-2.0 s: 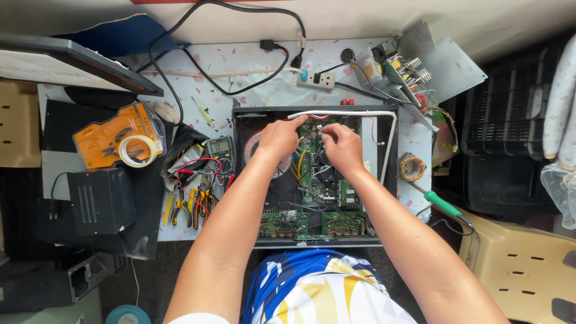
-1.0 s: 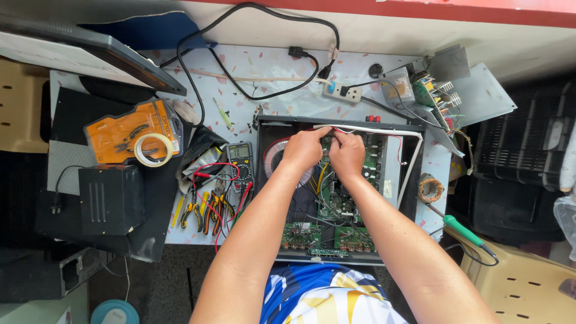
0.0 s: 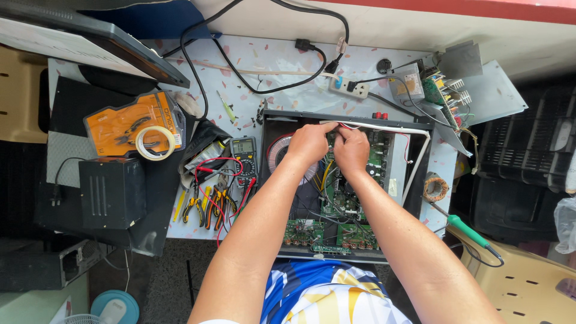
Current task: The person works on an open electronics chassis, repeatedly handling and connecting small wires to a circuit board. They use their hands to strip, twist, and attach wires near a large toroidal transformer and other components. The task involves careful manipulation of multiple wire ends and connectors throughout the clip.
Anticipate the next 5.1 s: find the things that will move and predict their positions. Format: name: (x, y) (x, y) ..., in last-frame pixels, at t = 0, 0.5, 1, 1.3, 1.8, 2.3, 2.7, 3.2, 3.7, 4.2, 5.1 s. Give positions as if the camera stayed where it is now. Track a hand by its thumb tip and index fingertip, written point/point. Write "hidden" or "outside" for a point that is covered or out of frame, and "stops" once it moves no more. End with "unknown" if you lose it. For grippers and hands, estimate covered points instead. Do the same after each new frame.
bundle of thin grey wires with white connectors: (330, 155) (330, 155) (332, 158) (331, 153) (323, 156) (319, 160) (323, 171) (340, 165) (338, 169) (332, 175) (329, 176)
left hand: (323, 136)/(336, 124) (323, 135)/(337, 124) (327, 136)/(337, 125) (312, 120)/(322, 128) (321, 127)/(320, 127) (320, 138)/(319, 136) (318, 126)/(330, 134) (332, 169)/(334, 161) (331, 177)/(333, 172) (321, 174)/(321, 166) (318, 185)/(322, 181)
right hand: (339, 134)/(335, 133) (341, 138)/(338, 136) (343, 139)/(338, 140) (356, 150)/(349, 142) (344, 158)/(337, 148) (340, 153)/(336, 151) (334, 169)/(328, 161) (355, 160)/(353, 155) (334, 172)/(344, 153) (336, 182)/(341, 156) (339, 178)/(336, 167)

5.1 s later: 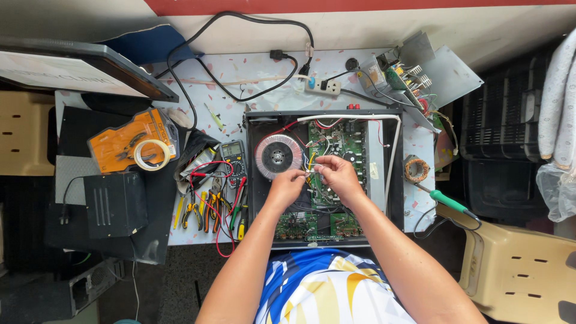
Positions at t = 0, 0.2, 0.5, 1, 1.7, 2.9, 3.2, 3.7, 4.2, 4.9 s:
bundle of thin grey wires with white connectors: (311, 168) (313, 170) (315, 161) (322, 152) (326, 157) (326, 163) (325, 162) (325, 161) (320, 155) (316, 146)
left hand: (303, 178)/(307, 175) (300, 182)/(305, 181) (299, 168)/(300, 160) (319, 157)/(321, 140) (320, 165)/(322, 157) (318, 175)/(319, 168) (316, 174)/(318, 166) (316, 171)/(318, 164) (311, 166)/(313, 156) (306, 156)/(301, 148)
right hand: (320, 168)/(316, 158) (325, 159)/(323, 150) (332, 165)/(332, 153) (333, 147)/(333, 140) (335, 152)/(337, 143) (335, 157)/(337, 146) (334, 158)/(333, 146) (333, 157)/(329, 147) (328, 139)/(326, 134) (323, 121)/(323, 113)

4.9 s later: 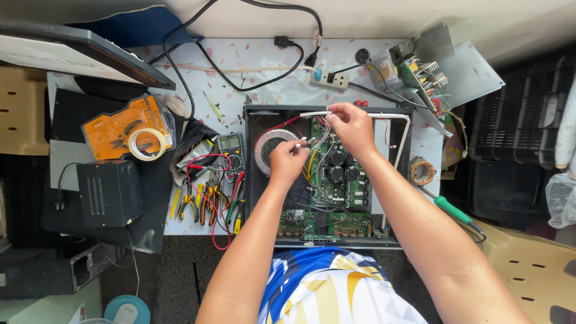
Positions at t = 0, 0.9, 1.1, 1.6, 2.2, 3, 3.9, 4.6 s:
left hand: (308, 151)/(304, 143) (313, 155)/(311, 147) (313, 155)/(311, 147) (313, 155)/(312, 146) (314, 155)/(313, 146) (302, 141)/(304, 137) (314, 140)/(318, 140) (316, 155)/(319, 151)
right hand: (329, 116)/(329, 108) (324, 127)/(321, 124) (323, 128)/(319, 126) (322, 127)/(319, 124) (322, 127)/(319, 130) (330, 135)/(324, 128) (323, 139)/(323, 133) (327, 132)/(331, 132)

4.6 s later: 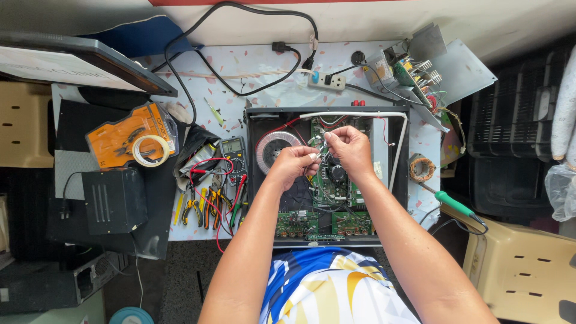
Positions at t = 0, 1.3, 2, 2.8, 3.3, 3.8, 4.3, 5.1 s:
bundle of thin grey wires with white connectors: (321, 151) (328, 150) (329, 151) (327, 151) (328, 151) (330, 145) (340, 143) (333, 142)
left hand: (316, 157)/(319, 152) (322, 158)/(326, 154) (321, 155)/(325, 152) (321, 156)/(323, 155) (323, 152)/(325, 149) (323, 138)/(325, 136) (336, 151)/(337, 143) (314, 143)/(320, 143)
right hand: (327, 133)/(330, 133) (337, 144)/(339, 136) (346, 155)/(352, 137) (335, 154)/(332, 143) (334, 152)/(332, 150) (341, 137)/(339, 137) (347, 137)/(345, 131) (342, 136)/(339, 132)

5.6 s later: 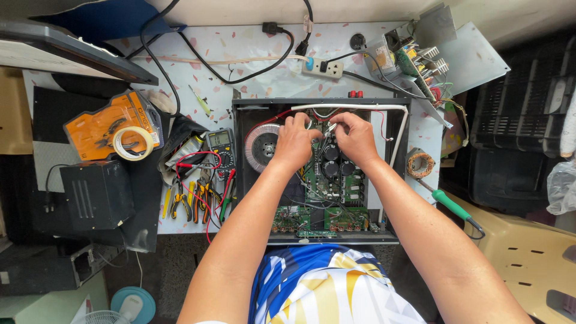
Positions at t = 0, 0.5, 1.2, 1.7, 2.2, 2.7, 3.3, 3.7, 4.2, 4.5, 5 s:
left hand: (308, 139)/(319, 142) (311, 146)/(313, 149) (313, 145)/(312, 142) (320, 145)/(321, 141) (325, 147)/(327, 146) (340, 151)/(322, 138) (331, 157)/(319, 145) (325, 162)/(319, 146) stops
right hand: (338, 126)/(331, 122) (330, 127)/(323, 127) (335, 133)/(326, 129) (337, 128)/(327, 127) (340, 128)/(334, 128) (339, 124)/(331, 125) (328, 126)/(323, 126) (328, 126)/(323, 122) stops

